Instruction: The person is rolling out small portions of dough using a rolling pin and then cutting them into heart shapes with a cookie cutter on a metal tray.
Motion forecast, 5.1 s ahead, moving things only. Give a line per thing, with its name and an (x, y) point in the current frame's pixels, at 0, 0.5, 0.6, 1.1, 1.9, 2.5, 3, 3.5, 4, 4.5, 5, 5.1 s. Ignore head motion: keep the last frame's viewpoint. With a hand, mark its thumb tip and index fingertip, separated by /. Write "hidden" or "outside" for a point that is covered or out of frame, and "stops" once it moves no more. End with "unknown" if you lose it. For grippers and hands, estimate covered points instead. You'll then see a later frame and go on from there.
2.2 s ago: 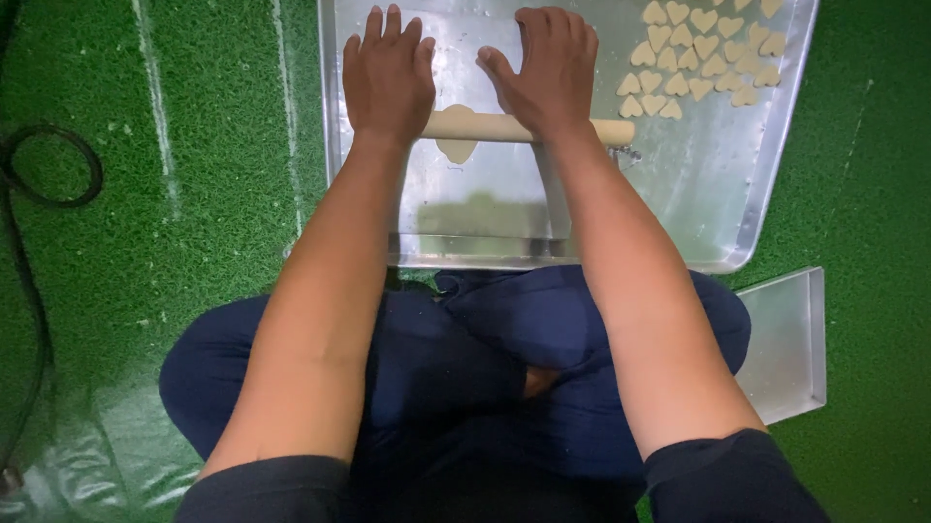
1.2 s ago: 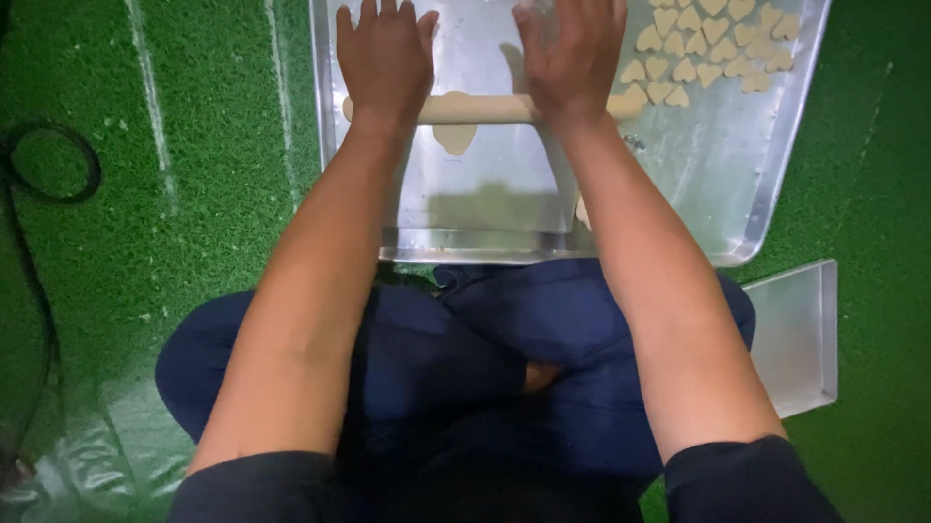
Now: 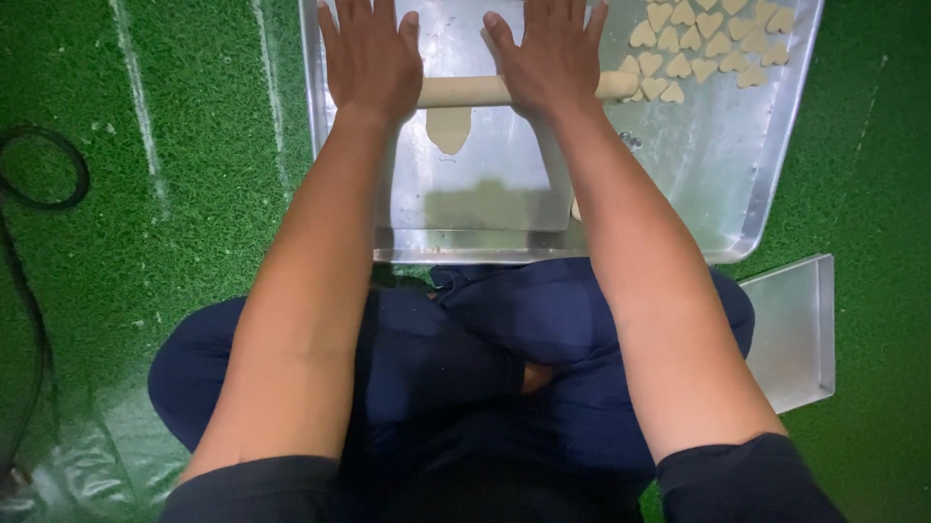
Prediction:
wooden rolling pin: (484, 90) (489, 88) (488, 90) (489, 96) (489, 95) (484, 77) (485, 86) (483, 105) (477, 145) (499, 181) (489, 164) (489, 164)
metal heart-shaped cookie cutter: (627, 142) (627, 142) (627, 142) (627, 142) (627, 142) (627, 142) (627, 142) (627, 142) (627, 142) (627, 142) (556, 118) (542, 113)
left hand: (408, 16)/outside (410, 19)/outside (410, 28)/outside (416, 53)/(387, 2) (417, 50)/outside (414, 2)/outside (422, 57)/(378, 4) (425, 96)/(386, 51) (430, 159)/(375, 108) (482, 141)/(459, 85) stops
right hand: (495, 17)/outside (498, 18)/outside (499, 27)/outside (504, 58)/outside (498, 57)/outside outside (493, 59)/(543, 0) (489, 103)/(529, 53) (493, 180)/(531, 114) (539, 144)/(538, 136) (604, 119)/(626, 104) (610, 119)/(624, 108)

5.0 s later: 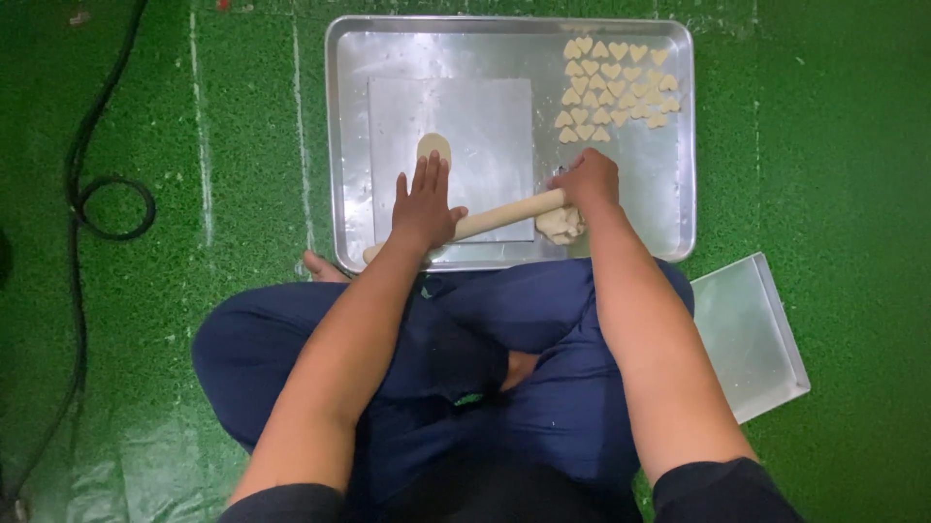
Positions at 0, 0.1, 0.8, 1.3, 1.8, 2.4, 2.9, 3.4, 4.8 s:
metal heart-shaped cookie cutter: (512, 169) (501, 167) (427, 154) (417, 142) (418, 144) (421, 143) (422, 141) (422, 142) (427, 148)
left hand: (465, 203)/(444, 163) (466, 203)/(445, 164) (414, 153)/(401, 136) (410, 148)/(412, 143) (406, 143)/(407, 143) (410, 145)/(409, 147) stops
right hand: (558, 183)/(574, 172) (563, 183)/(573, 175) (436, 169)/(433, 140) (423, 161)/(428, 136) (433, 143)/(435, 130) (435, 141)/(437, 138) (434, 139)/(435, 136) (434, 139)/(434, 136) (421, 152)/(426, 140)

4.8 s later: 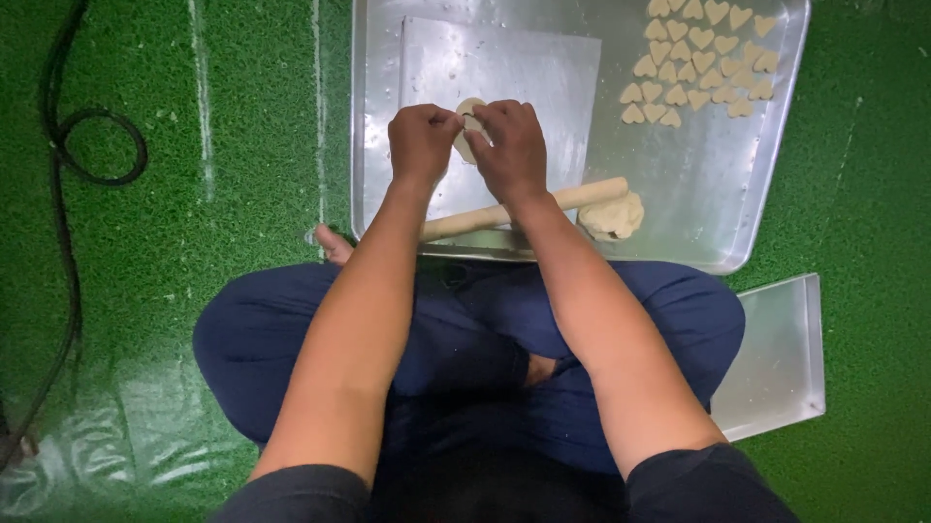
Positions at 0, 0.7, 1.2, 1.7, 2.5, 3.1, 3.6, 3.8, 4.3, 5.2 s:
flattened oval piece of dough: (468, 131) (468, 131) (468, 131) (468, 131) (467, 136) (465, 140) (467, 155) (467, 165) (471, 166) (470, 185)
metal heart-shaped cookie cutter: (473, 123) (474, 125) (475, 127) (532, 106) stops
left hand: (453, 122)/(452, 121) (450, 142)/(449, 108) (451, 144)/(450, 110) (450, 131)/(451, 95) (454, 131)/(457, 99) (440, 116)/(449, 94) (430, 121)/(442, 101) (439, 130)/(446, 111) (442, 127)/(443, 110) (461, 132)/(462, 115)
right hand: (467, 130)/(475, 115) (473, 135)/(475, 113) (475, 138)/(478, 115) (529, 116)/(539, 90) (482, 127)/(479, 118) (477, 123)/(473, 126) (479, 183)/(476, 176) (469, 182)/(481, 153) (472, 180)/(475, 158) (481, 128)/(480, 119)

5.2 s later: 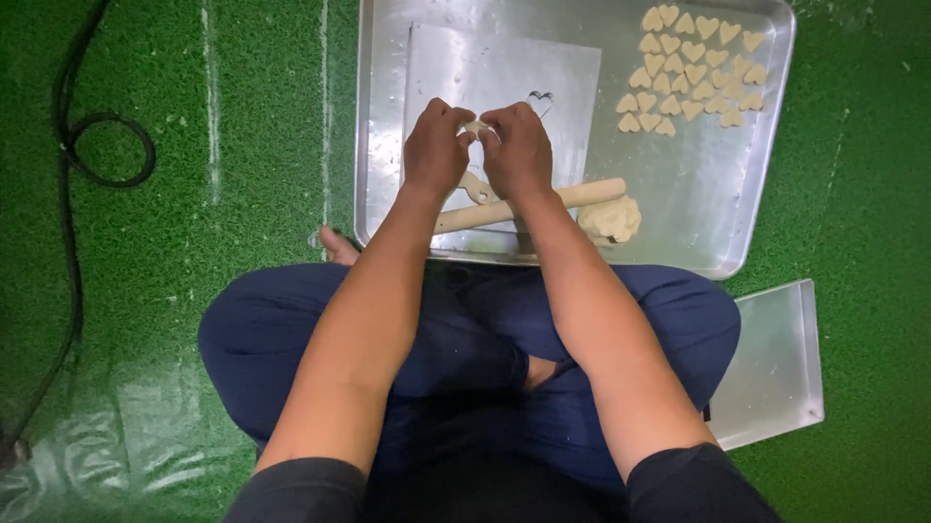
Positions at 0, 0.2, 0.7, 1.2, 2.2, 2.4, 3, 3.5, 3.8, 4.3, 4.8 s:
small dough heart: (474, 128) (473, 129) (475, 132) (482, 124) (479, 123) (484, 126) (608, 91) (691, 122) (681, 127) (692, 122) (682, 128)
left hand: (466, 134)/(468, 118) (465, 132)/(467, 121) (464, 136)/(466, 130) (471, 114)/(474, 103) (485, 138)/(467, 67) (481, 140)/(459, 55) (488, 144)/(481, 88) (488, 141)/(482, 101) stops
right hand: (486, 131)/(484, 122) (485, 131)/(484, 125) (483, 131)/(479, 126) (496, 116)/(495, 110) (482, 121)/(479, 116) (487, 121)/(483, 118) (615, 92)/(615, 78) (699, 122)/(700, 113) (686, 128)/(688, 119) stops

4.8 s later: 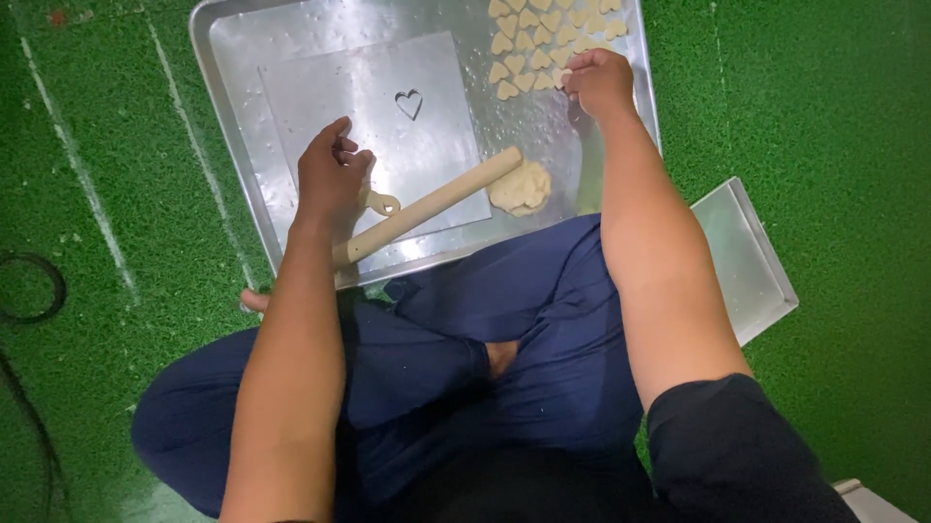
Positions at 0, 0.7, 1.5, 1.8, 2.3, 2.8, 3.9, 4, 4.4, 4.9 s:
wooden rolling pin: (426, 206) (426, 206) (426, 206) (426, 206) (426, 206) (426, 206) (426, 206) (426, 206) (404, 196) (405, 232)
flattened oval piece of dough: (381, 202) (381, 202) (381, 202) (381, 202) (381, 202) (381, 202) (381, 202) (381, 202) (371, 181) (350, 155)
left hand: (365, 159)/(349, 123) (367, 159)/(350, 123) (366, 157)/(350, 124) (365, 157)/(349, 123) (365, 156)/(349, 122) (366, 155)/(349, 121) (363, 158)/(356, 134) (367, 168)/(359, 154) (363, 191)/(349, 169) (331, 146)/(345, 138)
right hand: (568, 80)/(571, 70) (572, 74)/(574, 64) (573, 68)/(574, 63) (572, 70)/(572, 64) (565, 75)/(573, 65) (577, 64)/(584, 70) (582, 36)/(567, 43) (554, 37)/(542, 49) (430, 200)/(416, 177) (424, 229)/(428, 219)

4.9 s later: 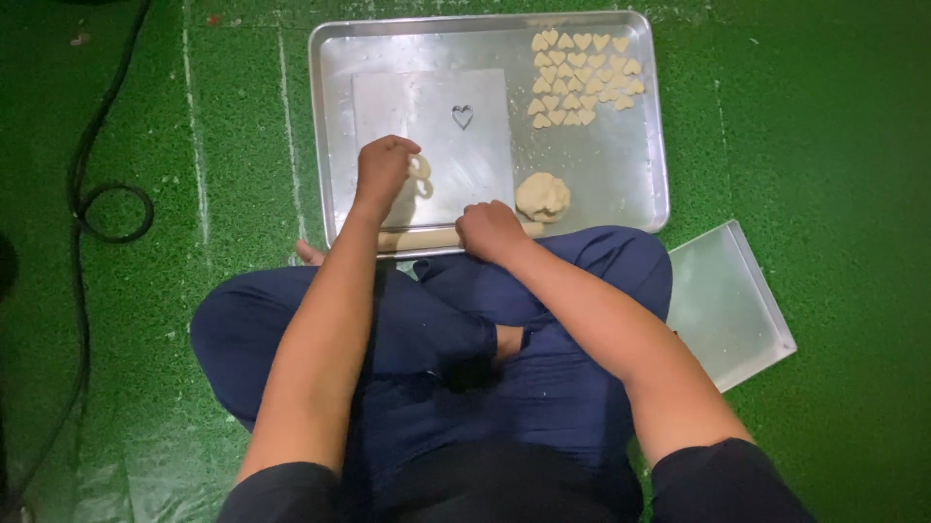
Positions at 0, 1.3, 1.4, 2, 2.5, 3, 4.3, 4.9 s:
flattened oval piece of dough: (417, 167) (386, 198) (382, 206) hidden hidden hidden hidden hidden
left hand: (407, 153)/(418, 151) (386, 168)/(378, 151) (387, 172)/(378, 158) (401, 151)/(410, 198) stops
right hand: (464, 240)/(469, 233) (531, 190)/(551, 186) (529, 193)/(555, 186) (541, 192)/(550, 194) (540, 185)/(551, 186) stops

